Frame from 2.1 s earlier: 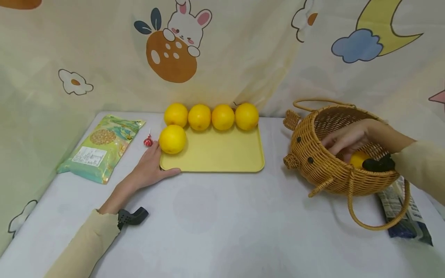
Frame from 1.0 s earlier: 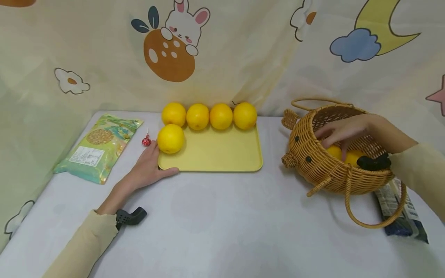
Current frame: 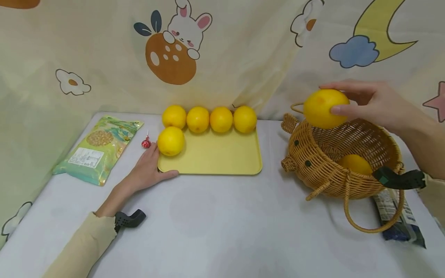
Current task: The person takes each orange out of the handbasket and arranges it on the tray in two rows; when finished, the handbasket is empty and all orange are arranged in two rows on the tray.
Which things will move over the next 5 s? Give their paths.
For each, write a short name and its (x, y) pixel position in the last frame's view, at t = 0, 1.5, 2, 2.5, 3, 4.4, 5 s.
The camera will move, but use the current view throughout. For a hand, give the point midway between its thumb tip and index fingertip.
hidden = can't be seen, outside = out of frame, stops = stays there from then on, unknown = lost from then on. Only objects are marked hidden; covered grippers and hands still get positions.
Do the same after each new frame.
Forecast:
orange: (326, 109) (210, 103) (205, 115) (199, 129) (196, 133) (203, 139) (210, 138)
right hand: (331, 99) (219, 91) (212, 101) (200, 120) (193, 130) (200, 132) (214, 113)

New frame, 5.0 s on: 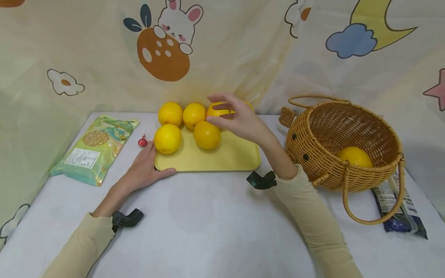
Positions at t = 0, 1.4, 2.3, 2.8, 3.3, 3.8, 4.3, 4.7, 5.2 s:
right hand: (209, 109) (227, 129) (324, 113) (331, 129) (332, 144) (334, 146) (337, 145) (338, 156) (340, 159)

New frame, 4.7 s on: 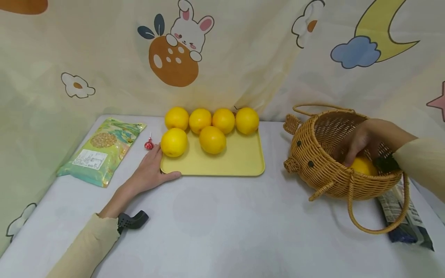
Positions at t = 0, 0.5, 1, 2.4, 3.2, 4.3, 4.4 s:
orange: (362, 167) (361, 166) (343, 156) (252, 117) (219, 113) (206, 116) (207, 117)
right hand: (342, 163) (344, 166) (334, 149) (253, 104) (219, 97) (212, 103) (214, 103)

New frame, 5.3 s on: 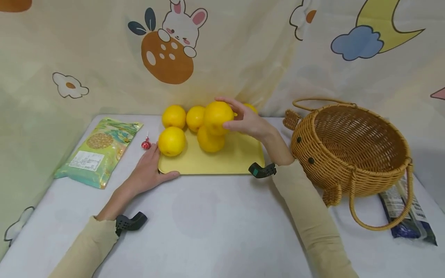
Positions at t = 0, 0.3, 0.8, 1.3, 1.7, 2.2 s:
orange: (218, 117) (221, 115) (223, 117) (231, 129) (228, 135) (225, 141)
right hand: (221, 112) (223, 106) (222, 110) (227, 126) (224, 133) (220, 139)

